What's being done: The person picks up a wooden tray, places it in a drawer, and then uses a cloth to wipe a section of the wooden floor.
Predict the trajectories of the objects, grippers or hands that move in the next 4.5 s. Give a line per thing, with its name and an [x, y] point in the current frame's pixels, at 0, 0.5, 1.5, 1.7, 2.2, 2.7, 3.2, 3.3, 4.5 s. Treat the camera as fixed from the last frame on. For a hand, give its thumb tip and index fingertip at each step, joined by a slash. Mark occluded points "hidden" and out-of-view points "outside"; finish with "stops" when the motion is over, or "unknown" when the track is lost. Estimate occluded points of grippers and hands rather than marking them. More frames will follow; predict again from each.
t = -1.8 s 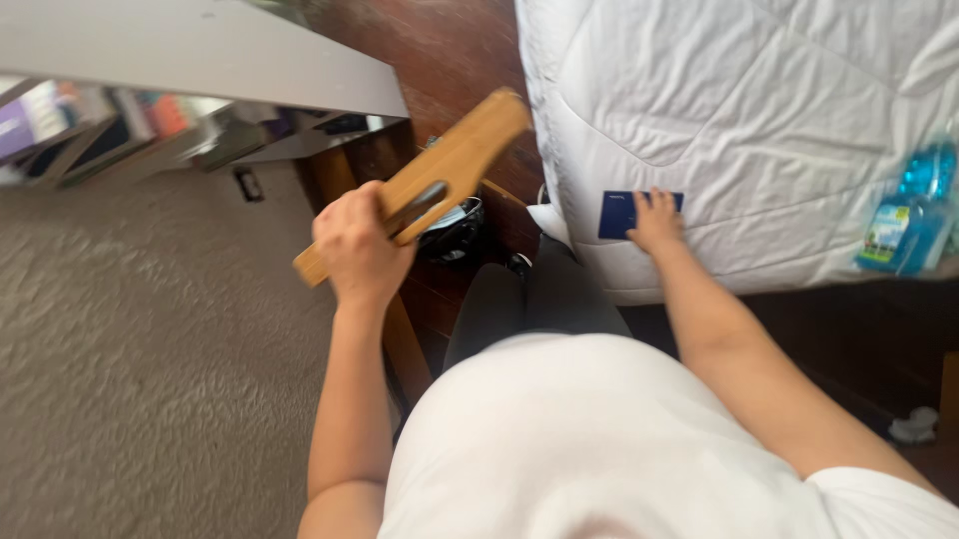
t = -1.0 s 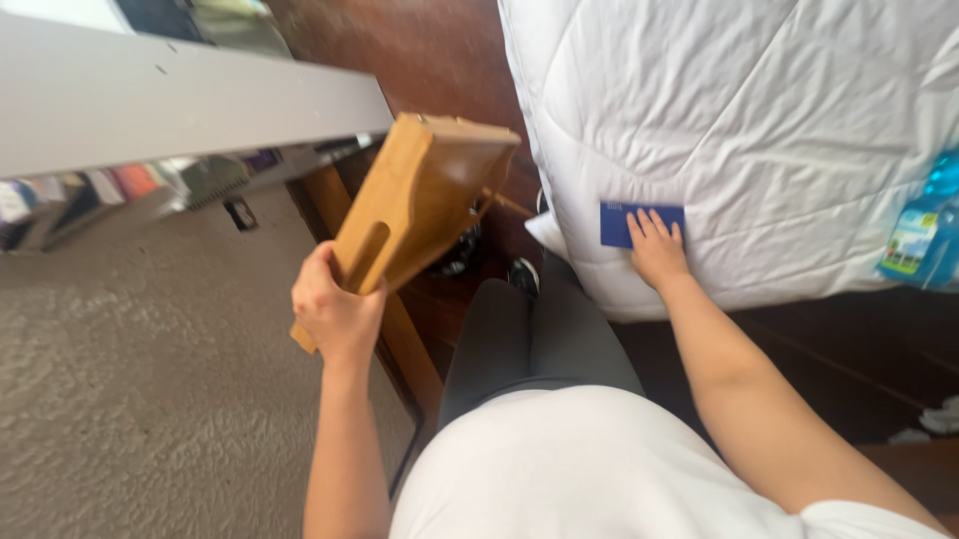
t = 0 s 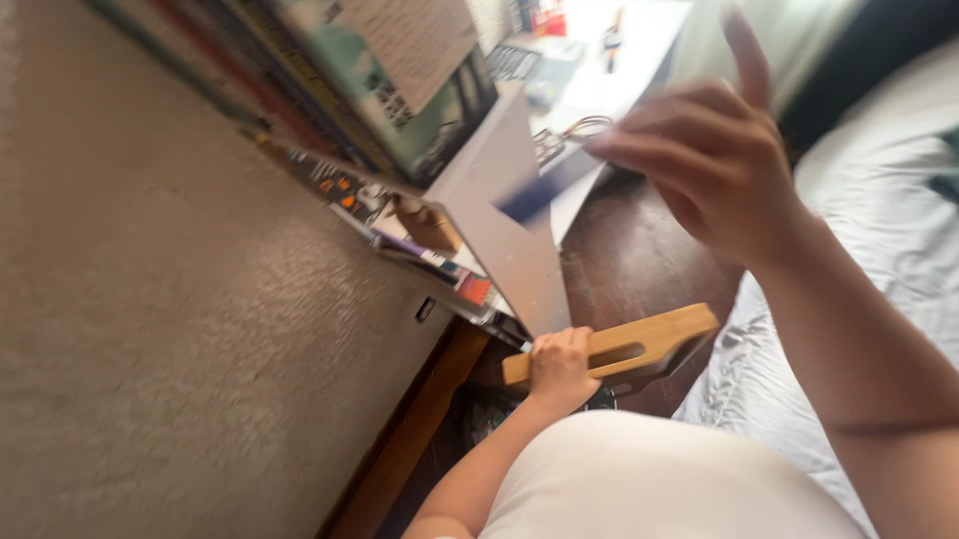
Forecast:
wooden folding tray: [622, 347] [631, 288] [752, 148] [766, 121] [743, 76] [729, 73] [698, 87] [693, 86] [668, 88]
blue card with handwritten note: [551, 183] [435, 117] [435, 117] [435, 117] hidden hidden hidden hidden hidden
left hand: [594, 375]/[586, 340] [608, 319]/[596, 299] [704, 209]/[696, 175] [723, 178]/[716, 147] [708, 121]/[718, 95] [694, 109]/[704, 97] [660, 123]/[665, 109] [656, 121]/[659, 104] [625, 103]/[620, 109]
right hand: [630, 143]/[605, 150] [455, 82]/[420, 64] [793, 171]/[775, 130] [804, 152]/[796, 104] [783, 123]/[766, 110] [756, 123]/[756, 104] [718, 116]/[720, 102] [712, 116]/[715, 102] [680, 100]/[687, 82]

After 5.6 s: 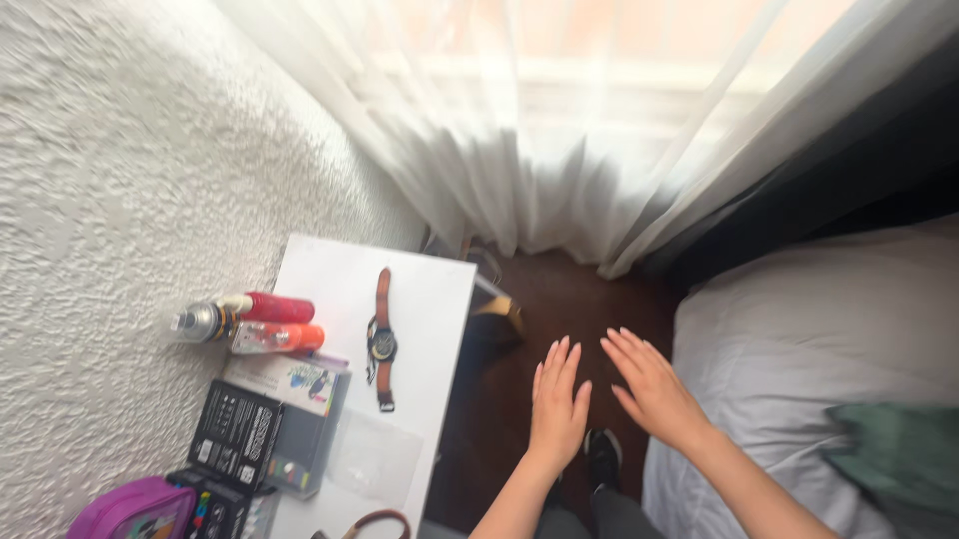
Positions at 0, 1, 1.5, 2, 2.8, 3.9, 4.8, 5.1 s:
left hand: [586, 385]/[574, 345] outside outside outside outside unknown
right hand: [616, 385]/[607, 336] outside outside outside outside unknown

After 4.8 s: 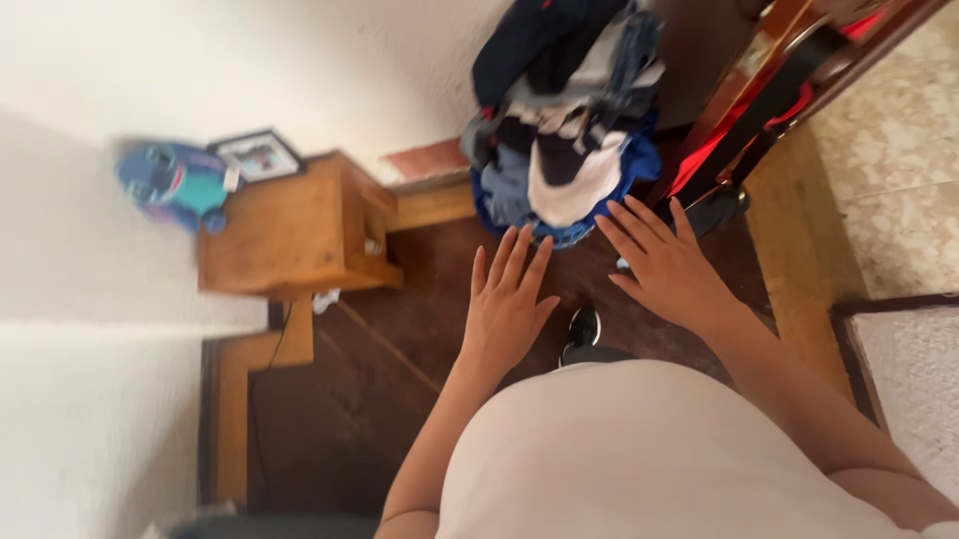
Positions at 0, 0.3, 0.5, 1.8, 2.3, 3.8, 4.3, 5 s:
black handbag with gold zipper: [716, 213] [716, 213] [716, 213] [690, 213] [720, 215] [888, 313] outside outside
left hand: [553, 295]/[546, 236] [610, 201]/[625, 132] [641, 168]/[669, 97] [717, 115]/[771, 71] [725, 154]/[777, 122] outside outside outside
right hand: [613, 276]/[602, 217] [680, 179]/[691, 115] [718, 155]/[744, 89] [802, 90]/[818, 90] [946, 63]/[950, 67] outside outside outside

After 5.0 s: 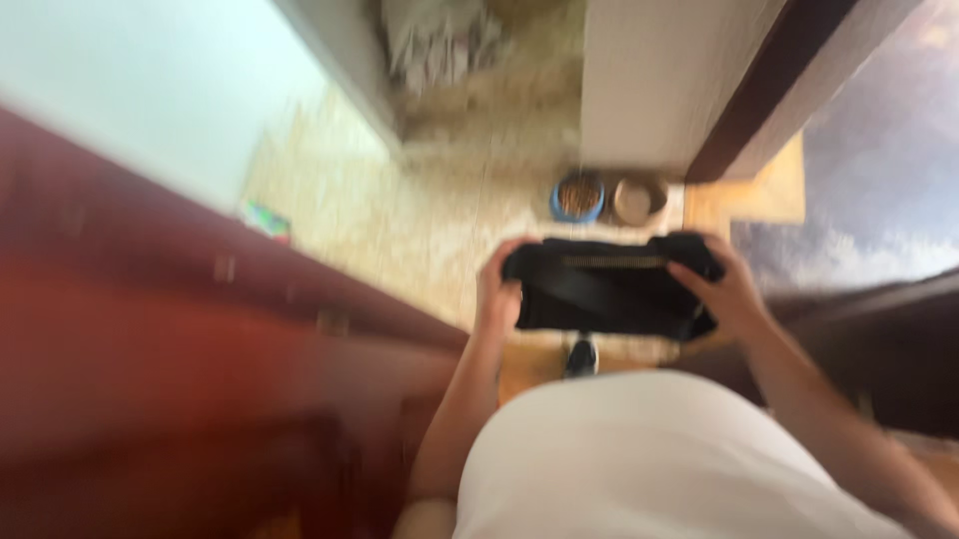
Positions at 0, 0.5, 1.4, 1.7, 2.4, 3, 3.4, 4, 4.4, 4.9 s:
black handbag with gold zipper: [607, 287] [652, 145] outside outside outside outside outside outside outside outside
left hand: [519, 273]/[535, 242] [578, 122]/[607, 89] outside outside outside outside outside outside outside outside
right hand: [670, 270]/[676, 239] [706, 156]/[721, 124] outside outside outside outside outside outside outside outside

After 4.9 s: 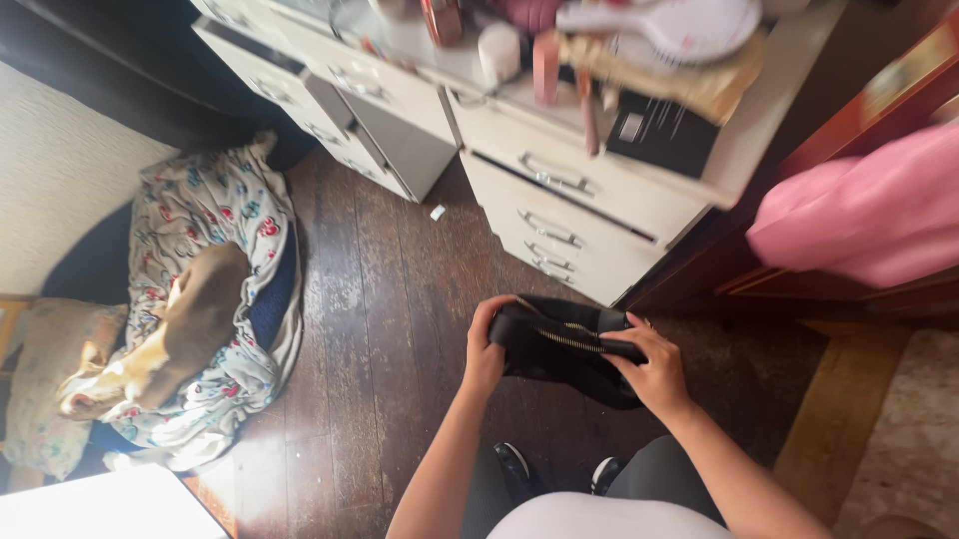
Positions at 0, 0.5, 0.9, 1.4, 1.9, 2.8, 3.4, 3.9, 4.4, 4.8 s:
black handbag with gold zipper: [566, 349] [563, 353] [618, 343] [646, 343] [635, 395] [659, 339] [692, 398] [676, 396] [656, 389] [642, 385]
white drawer of toiletries: [548, 258] [548, 258] [548, 258] [550, 252] [524, 307] [513, 320] [544, 278] [556, 260] stops
left hand: [507, 333]/[513, 302] [520, 341]/[532, 312] [570, 297]/[564, 255] [565, 277]/[560, 261] [536, 323]/[532, 315] [549, 340]/[526, 319] [584, 295]/[530, 266] [602, 272]/[546, 241] [567, 292]/[561, 276] [557, 300]/[557, 283]
right hand: [605, 354]/[607, 340] [597, 358]/[599, 348] [653, 343]/[662, 335] [678, 336]/[682, 330] [669, 389]/[673, 380] [717, 356]/[723, 344] [753, 407]/[754, 406] [726, 408]/[727, 407] [695, 398]/[701, 392] [672, 392]/[678, 387]

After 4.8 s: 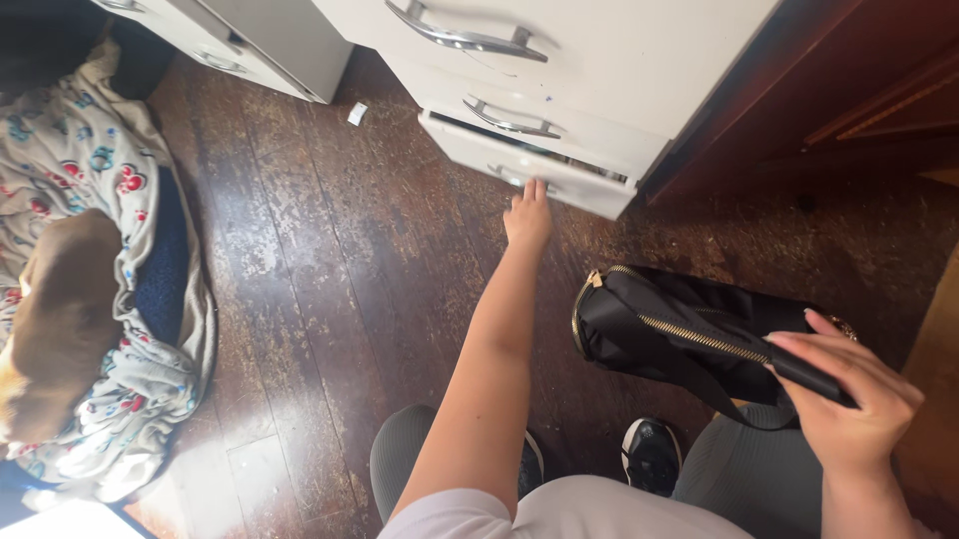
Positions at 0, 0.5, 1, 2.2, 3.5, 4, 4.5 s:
black handbag with gold zipper: [704, 338] [687, 337] [683, 342] [526, 245] [485, 190] [491, 183] [481, 188]
white drawer of purses: [523, 174] [486, 249] [478, 258] stops
left hand: [540, 209]/[537, 182] [517, 289]/[506, 263] [516, 243]/[490, 226] [407, 261]/[469, 255] [480, 215]/[428, 187] [499, 224]/[450, 203] [464, 264]/[446, 256]
right hand: [771, 345]/[786, 335] [752, 338]/[764, 329] [754, 348]/[765, 335] [580, 244]/[575, 237] [515, 225]/[499, 181] [517, 199]/[506, 170] [480, 248]/[451, 219]

